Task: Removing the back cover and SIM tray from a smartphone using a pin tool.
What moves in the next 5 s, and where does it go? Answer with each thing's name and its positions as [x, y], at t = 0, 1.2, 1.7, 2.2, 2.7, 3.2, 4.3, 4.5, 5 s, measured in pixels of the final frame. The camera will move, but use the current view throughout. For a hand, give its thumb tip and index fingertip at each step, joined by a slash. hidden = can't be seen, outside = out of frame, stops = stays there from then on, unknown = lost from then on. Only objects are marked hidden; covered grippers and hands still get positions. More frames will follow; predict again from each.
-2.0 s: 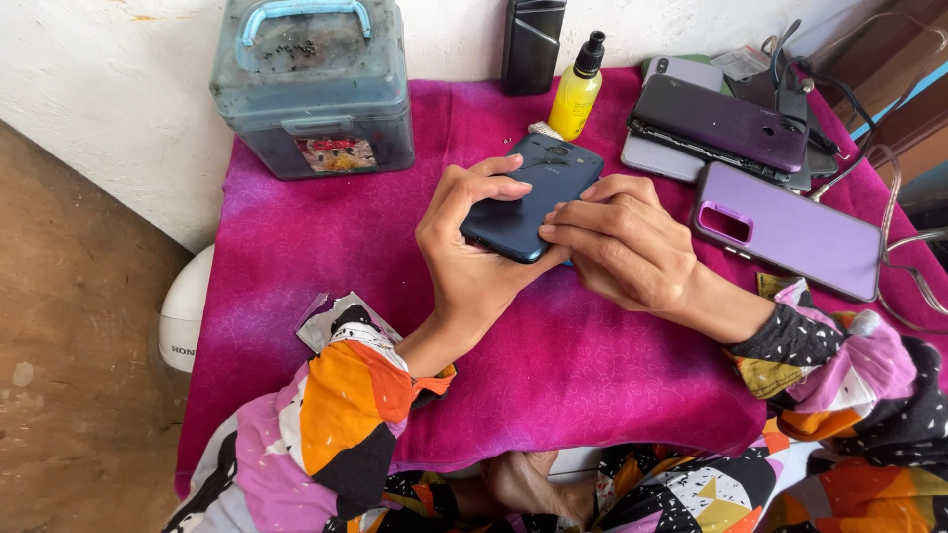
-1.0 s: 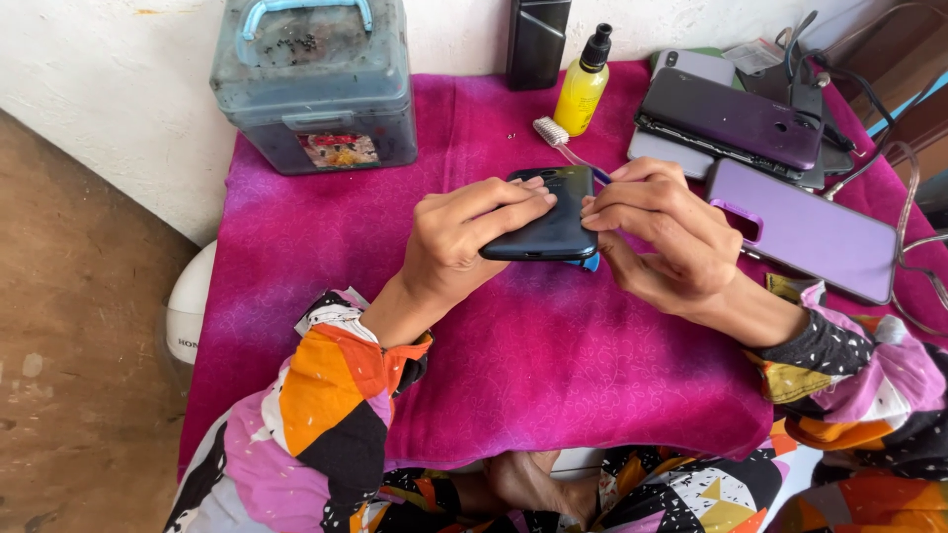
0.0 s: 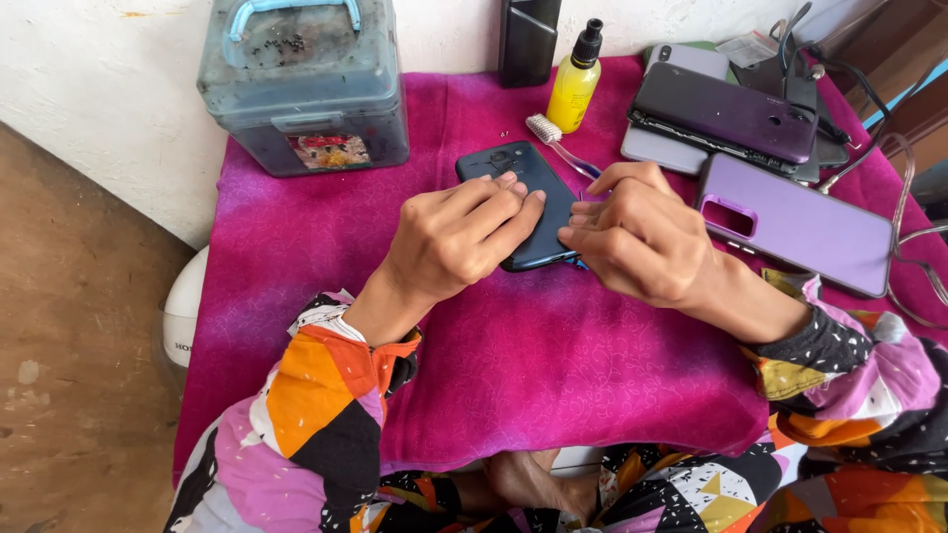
dark blue Samsung phone with cracked back: [518, 204] [537, 192] [526, 189] [528, 190] [520, 198] [521, 197] [510, 213] [520, 209] [510, 215]
left hand: [530, 190]/[539, 204] [538, 194]/[538, 164] [521, 197]/[520, 171] [517, 197]/[523, 188] [507, 202]/[514, 193] [505, 200]/[511, 189] [513, 212]/[505, 189] [507, 213]/[501, 204] [501, 219]/[482, 204]
right hand: [576, 229]/[572, 239] [566, 185]/[570, 172] [535, 192]/[540, 179] [531, 197]/[531, 178] [518, 204]/[522, 189] [518, 200]/[521, 188] [526, 207]/[529, 198] [524, 206]/[529, 199] [519, 210]/[524, 207]

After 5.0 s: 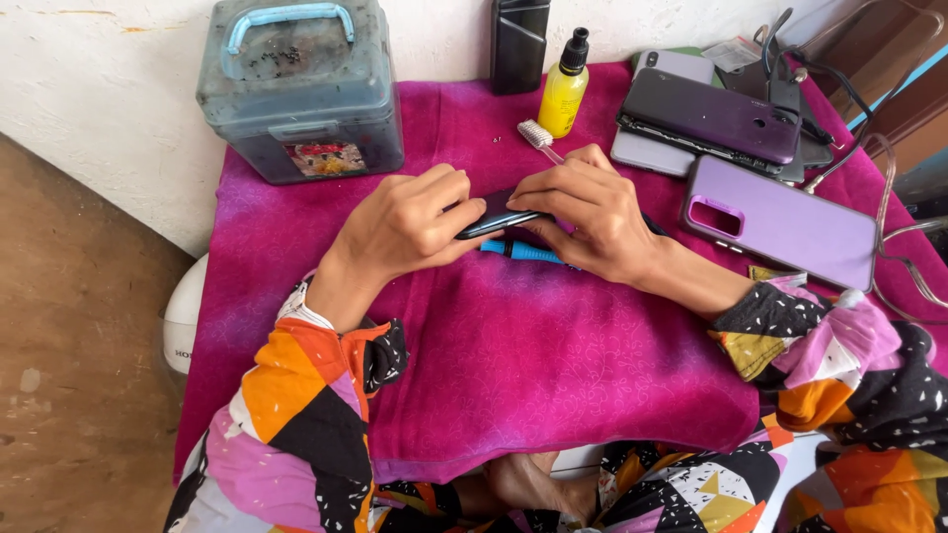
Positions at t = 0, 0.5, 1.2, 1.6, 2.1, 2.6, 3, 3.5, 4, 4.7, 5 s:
dark blue Samsung phone with cracked back: [504, 218] [501, 213] [502, 208] [505, 210] [517, 201] [516, 208] [507, 222] [512, 210] [519, 193] [491, 230] [487, 225]
left hand: [495, 222]/[477, 208] [604, 334]/[599, 365] outside/[643, 532] outside/[680, 485] [566, 306]/[592, 206] [511, 229]/[507, 221] [472, 196]/[477, 196] [471, 221]/[464, 234] [482, 281]/[486, 163] [492, 179]/[483, 219] [491, 177]/[476, 221]
right hand: [512, 212]/[517, 210] [523, 222]/[516, 207] [524, 219]/[518, 204] [519, 221]/[519, 211] [529, 213]/[531, 202] [528, 215]/[532, 210] [528, 234]/[530, 224] [546, 203]/[552, 225] [542, 215]/[562, 233] [507, 231]/[508, 231] [541, 161]/[537, 109]

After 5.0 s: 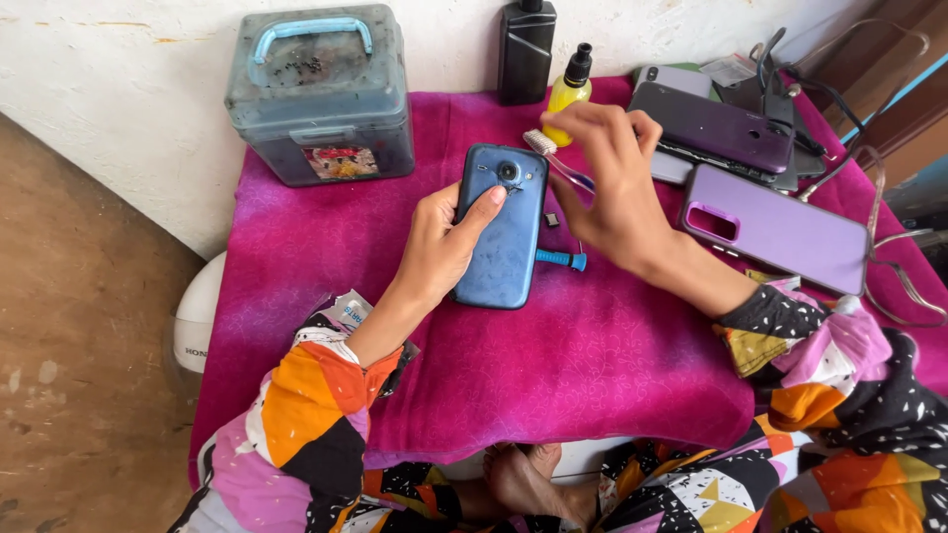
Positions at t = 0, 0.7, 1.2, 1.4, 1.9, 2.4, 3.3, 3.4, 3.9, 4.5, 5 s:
dark blue Samsung phone with cracked back: [501, 227] [529, 241] [530, 241] [544, 218] [545, 220] [547, 226] [551, 238] [549, 241] [531, 217] [514, 198] [499, 189]
left hand: [505, 182]/[490, 223] [555, 201]/[524, 245] [553, 222]/[520, 245] [524, 217]/[506, 263] [516, 214]/[495, 262] [523, 217]/[497, 268] [529, 225]/[491, 275] [530, 229]/[492, 275] [501, 202]/[479, 254] [481, 186]/[479, 236] [465, 181]/[472, 227]
right hand: [553, 167]/[551, 118] [548, 173]/[547, 198] [545, 186]/[545, 197] [562, 154]/[558, 169] [553, 177]/[555, 178] [550, 205]/[558, 202] [577, 153]/[570, 210] [563, 163]/[561, 221] [568, 143]/[554, 203] [540, 187]/[537, 218] [517, 257]/[525, 261]

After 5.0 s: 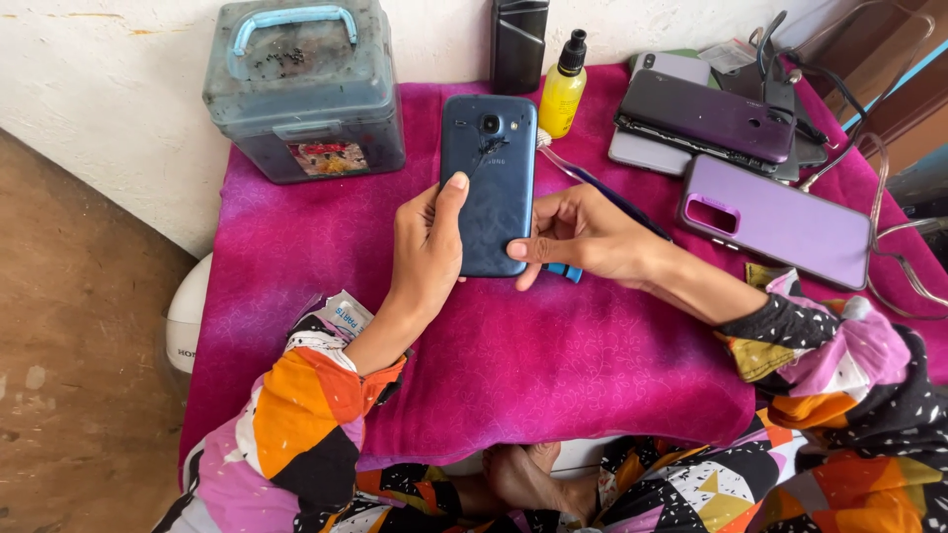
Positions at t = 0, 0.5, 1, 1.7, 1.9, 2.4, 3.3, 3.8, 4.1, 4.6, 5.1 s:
dark blue Samsung phone with cracked back: [487, 187] [493, 190] [514, 190] [503, 218] [499, 215] [531, 209] [665, 148] [642, 155] [635, 156] [628, 164] [631, 170]
left hand: [453, 178]/[460, 226] [448, 177]/[454, 244] [531, 207]/[492, 238] [496, 184]/[471, 255] [490, 179]/[468, 250] [463, 179]/[475, 233] [483, 201]/[491, 207] stops
right hand: [506, 257]/[515, 261] [499, 296]/[501, 267] [499, 293]/[496, 274] [506, 290]/[516, 300] [511, 287]/[522, 300] [524, 245]/[559, 276] [658, 161]/[746, 140] [639, 164]/[686, 192] [632, 171]/[715, 176] [640, 184]/[686, 167] [644, 188]/[680, 196]

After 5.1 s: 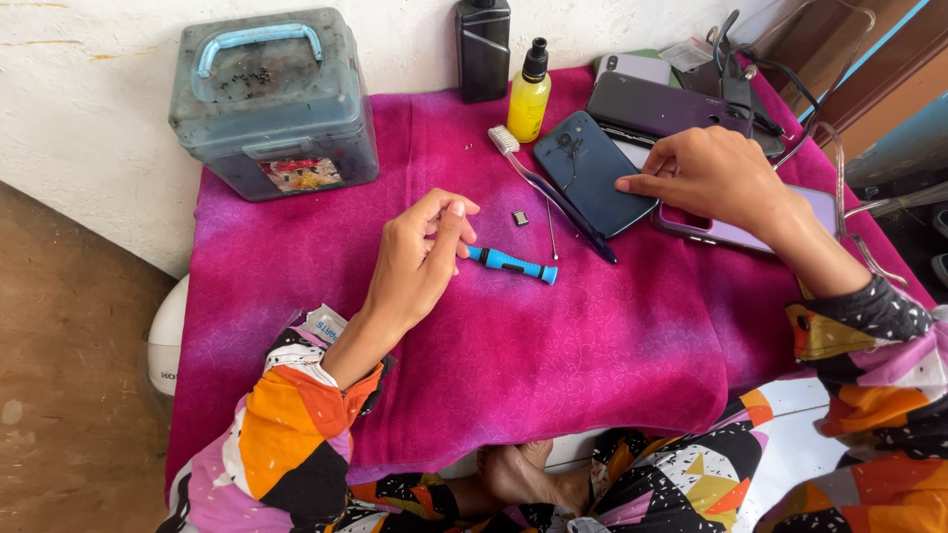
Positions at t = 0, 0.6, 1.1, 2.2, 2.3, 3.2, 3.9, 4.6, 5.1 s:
dark blue Samsung phone with cracked back: [595, 175] [566, 174] stops
dark purple gradient smartphone: [670, 111] [667, 110] [664, 113] [663, 106] [673, 95] [505, 238] [498, 233] [498, 229] [486, 303]
left hand: [460, 206]/[475, 215] [435, 194]/[473, 192] [438, 194]/[476, 194] [418, 184]/[462, 186] [403, 175]/[449, 175] [483, 220]/[483, 192] [457, 214]/[467, 192] [446, 198]/[473, 182] [483, 235]/[502, 269]
right hand: [617, 185]/[652, 191] [652, 150]/[670, 80] [656, 150]/[669, 92] [654, 144]/[653, 62] [666, 130]/[666, 50] [560, 287]/[499, 185] [565, 266]/[525, 179] [561, 265]/[519, 179] [573, 295]/[494, 241]

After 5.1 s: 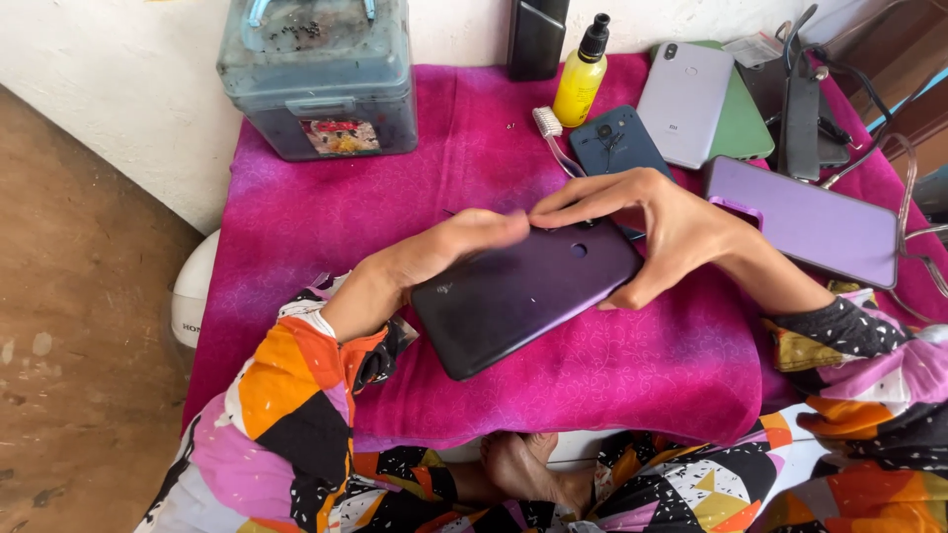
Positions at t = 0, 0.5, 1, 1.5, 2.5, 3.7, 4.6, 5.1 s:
dark purple gradient smartphone: [526, 292] [473, 213] [463, 210] [476, 228] [490, 239] [486, 241] stops
thin metal pin tool: [593, 220] [593, 220] [593, 220] [585, 238] [598, 195] [592, 205] [590, 174] [560, 180]
small square metal SIM piece: [561, 203] [561, 203] [561, 203] hidden hidden [586, 189] [577, 195] [548, 193]
left hand: [525, 222]/[540, 260] [493, 209]/[495, 175] [493, 225]/[481, 177] [507, 247]/[494, 193] [517, 257]/[516, 215] [520, 260]/[512, 216] [523, 266]/[513, 224] [526, 268]/[515, 227]
right hand: [613, 295]/[537, 228] [599, 193]/[595, 159] [597, 230]/[591, 215] [593, 240]/[601, 249] [612, 160]/[610, 158] [591, 184]/[596, 169] [581, 193]/[597, 178] [549, 191]/[571, 181]

